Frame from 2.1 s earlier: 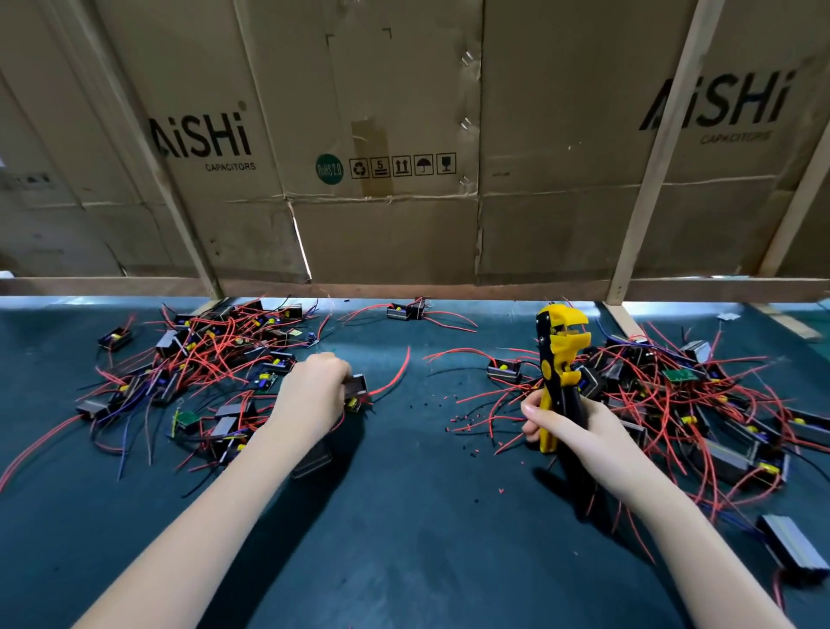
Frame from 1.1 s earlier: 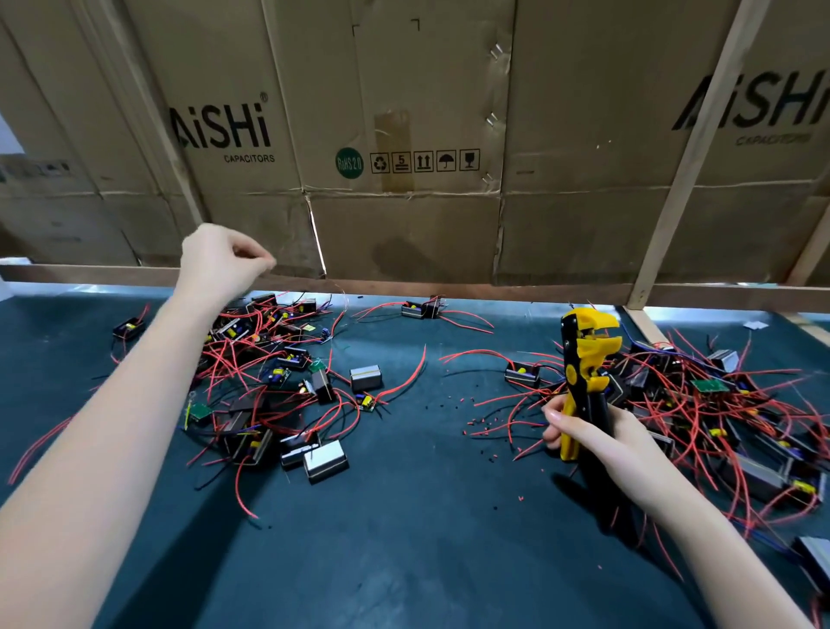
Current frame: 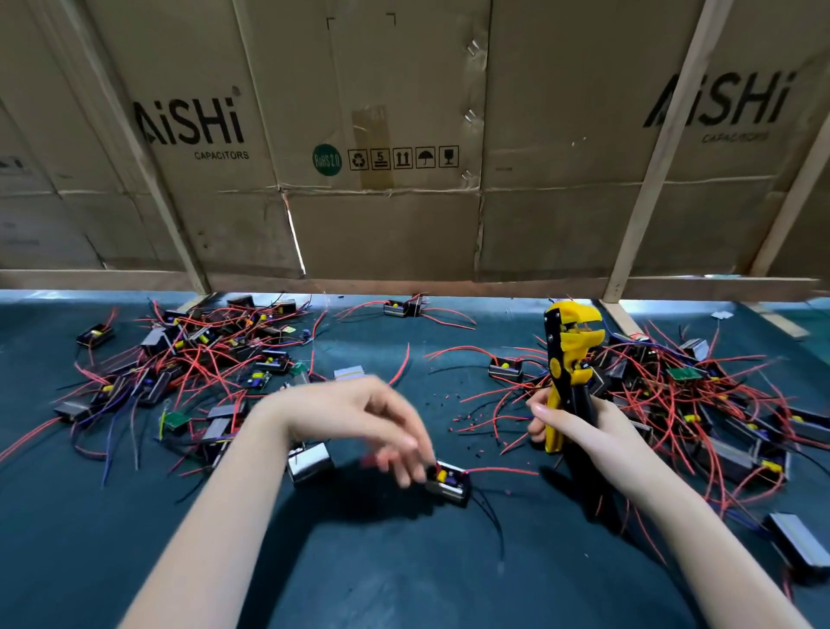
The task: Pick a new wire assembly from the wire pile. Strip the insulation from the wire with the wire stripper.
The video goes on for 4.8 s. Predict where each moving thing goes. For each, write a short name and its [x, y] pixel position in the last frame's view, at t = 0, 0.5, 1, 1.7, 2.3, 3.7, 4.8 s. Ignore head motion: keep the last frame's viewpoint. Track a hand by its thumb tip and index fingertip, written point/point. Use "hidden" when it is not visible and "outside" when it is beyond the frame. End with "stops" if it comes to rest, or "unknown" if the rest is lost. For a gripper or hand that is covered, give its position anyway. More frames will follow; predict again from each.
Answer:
yellow and black wire stripper: [569, 367] [587, 365] [586, 366] [552, 372] [534, 376] [521, 389] [516, 380]
small metal module with red and black wires: [449, 482] [478, 481] [484, 472] [432, 442] hidden [440, 475] [435, 465]
left hand: [416, 436]/[433, 452] [429, 393]/[440, 382] [519, 477]/[517, 470] [445, 379]/[450, 395] [464, 391]/[469, 401] [473, 395]/[463, 407] [471, 392]/[464, 417]
right hand: [533, 411]/[531, 411] [541, 413]/[544, 405] [563, 390]/[549, 426] [552, 414]/[588, 398] [542, 421]/[589, 405] [526, 436]/[575, 430] [537, 430]/[581, 392]

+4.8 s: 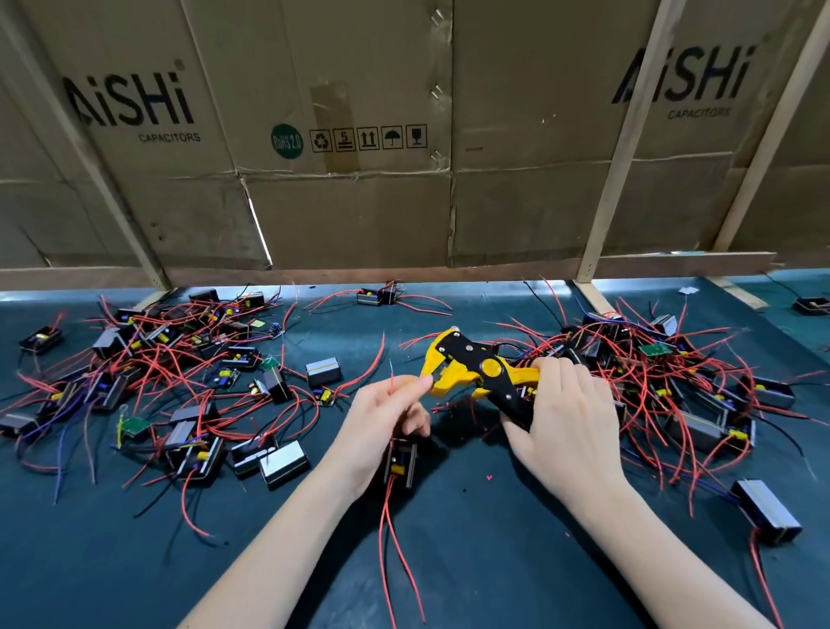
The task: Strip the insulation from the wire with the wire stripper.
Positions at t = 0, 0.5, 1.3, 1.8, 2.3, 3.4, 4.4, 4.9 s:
yellow and black wire stripper: [482, 368] [490, 368] [486, 372] [486, 385] [520, 365] [517, 363] [481, 376] [477, 377]
small metal module with red and black wires: [402, 462] [406, 462] [415, 464] [411, 469] [400, 469] [388, 475] [396, 474] [395, 479]
left hand: [436, 384]/[431, 410] [419, 387]/[435, 411] [425, 390]/[439, 415] [428, 397]/[440, 423] [420, 396]/[432, 421] [429, 409]/[423, 401] [426, 400]/[444, 433] [426, 406]/[441, 440]
right hand: [505, 417]/[546, 377] [511, 409]/[555, 389] [506, 402]/[551, 395] [498, 412]/[540, 409] [522, 394]/[574, 401] [519, 392]/[567, 395] [497, 398]/[545, 385] [494, 399]/[542, 387]

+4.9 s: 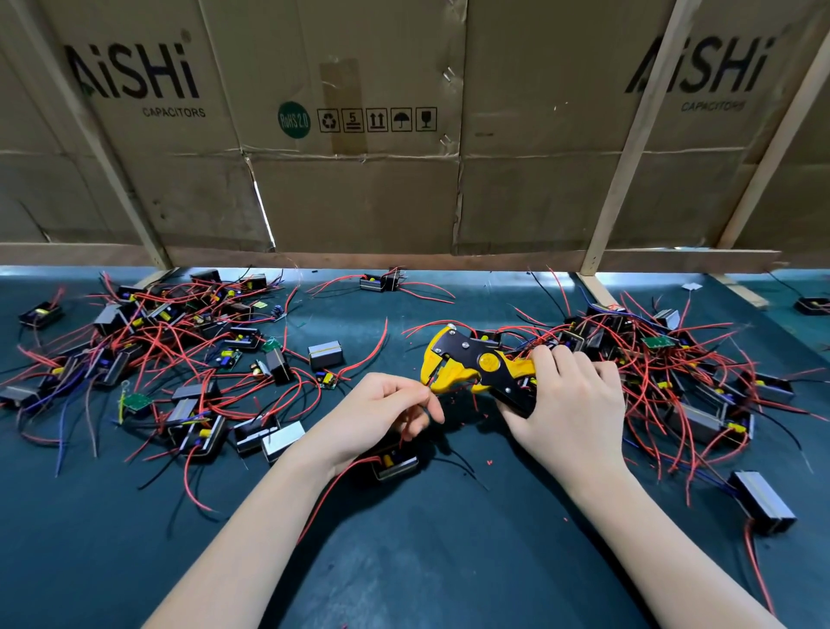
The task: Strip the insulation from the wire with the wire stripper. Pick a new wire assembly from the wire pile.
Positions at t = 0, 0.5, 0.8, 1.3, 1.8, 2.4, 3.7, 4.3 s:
yellow and black wire stripper: [479, 364] [478, 372] [475, 379] [517, 354] [538, 341] [537, 335] [642, 314] [528, 372]
small metal module with red and black wires: [396, 462] [393, 466] [388, 470] [367, 465] [367, 469] [368, 469] hidden hidden
left hand: [427, 391]/[442, 424] [429, 395]/[442, 429] [427, 399]/[440, 434] [425, 389]/[428, 421] [418, 392]/[440, 421] [438, 386]/[452, 414] [478, 309]/[439, 263] [242, 368]/[238, 360]
right hand: [495, 386]/[542, 375] [500, 404]/[540, 394] [497, 419]/[541, 417] [520, 383]/[567, 377] [531, 366]/[575, 368] [528, 366]/[570, 362] [618, 329]/[648, 336] [533, 376]/[557, 342]

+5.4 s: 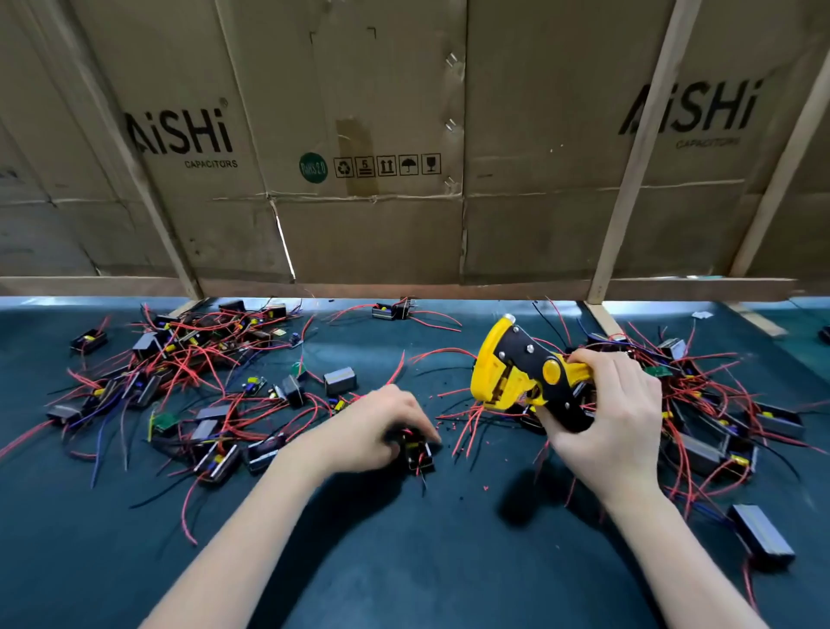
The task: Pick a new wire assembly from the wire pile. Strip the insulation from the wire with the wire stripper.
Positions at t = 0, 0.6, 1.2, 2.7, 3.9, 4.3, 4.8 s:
yellow and black wire stripper: [536, 374] [503, 399] [530, 376] [521, 385] [512, 381] [524, 371] [526, 374]
small black module with red and black wires: [416, 450] [430, 450] [403, 440] [395, 453] [395, 453] [395, 453] [403, 453]
small metal module with yellow part and red and black wires: hidden hidden hidden hidden [282, 360] [445, 480] [440, 494]
left hand: [393, 437]/[442, 436] [428, 421]/[387, 431] [441, 456]/[431, 453] [396, 399]/[395, 393] [242, 330]/[257, 349] [392, 403]/[385, 431] [400, 463]/[413, 422]
right hand: [538, 395]/[572, 362] [518, 411]/[540, 372] [545, 406]/[568, 367] [548, 428]/[576, 388] [535, 422]/[560, 385] [539, 412]/[570, 383] [542, 417]/[574, 384]

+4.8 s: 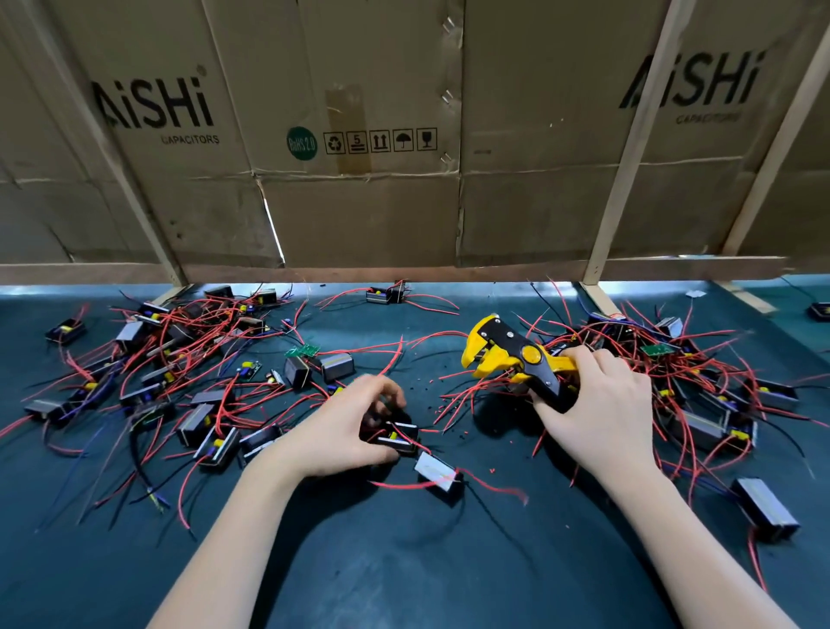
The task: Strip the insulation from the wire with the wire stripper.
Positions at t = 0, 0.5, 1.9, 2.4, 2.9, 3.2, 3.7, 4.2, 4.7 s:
yellow and black wire stripper: [520, 355] [520, 359] [486, 371] [486, 375] [487, 384] [495, 378] [505, 370] [489, 374] [487, 377]
small black module with red and black wires: [397, 438] [332, 384] stops
small metal module with yellow part and red and black wires: [438, 475] [438, 475] [423, 463] [425, 464] [416, 475] [400, 467] [412, 480] stops
left hand: [393, 449]/[406, 406] [331, 396]/[328, 370] [430, 402]/[435, 407] [432, 405]/[436, 413] [434, 410]/[438, 425] [434, 405]/[436, 422] [436, 403]/[449, 424] [438, 403]/[444, 431] [439, 405]/[445, 434]
right hand: [536, 398]/[568, 364] [539, 400]/[569, 365] [509, 395]/[549, 372] [510, 396]/[548, 387] [508, 419]/[548, 417] [504, 411]/[547, 415] [513, 402]/[561, 396] [507, 403]/[549, 389] [509, 411]/[549, 390]

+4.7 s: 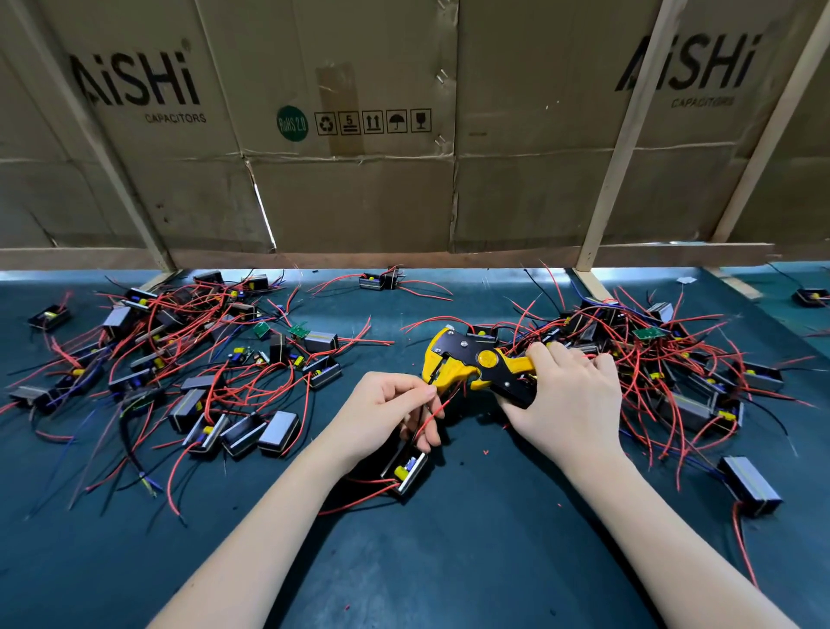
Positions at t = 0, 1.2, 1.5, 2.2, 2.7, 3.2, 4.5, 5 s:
yellow and black wire stripper: [479, 362] [479, 368] [477, 370] [478, 363] [479, 363] [478, 365] [481, 375] [505, 359]
small metal module with yellow part and red and black wires: [406, 468] [400, 477] [395, 480] [398, 480] [397, 478] [397, 475] [392, 479] [373, 481]
left hand: [431, 389]/[438, 418] [431, 399]/[438, 426] [433, 402]/[437, 430] [434, 400]/[436, 428] [434, 399]/[437, 426] [433, 396]/[435, 423] [434, 403]/[435, 433] [412, 393]/[422, 412]
right hand: [500, 395]/[540, 373] [501, 383]/[538, 379] [503, 394]/[541, 389] [496, 385]/[538, 364] [498, 387]/[537, 365] [496, 391]/[535, 368] [489, 399]/[533, 399] [508, 385]/[554, 380]

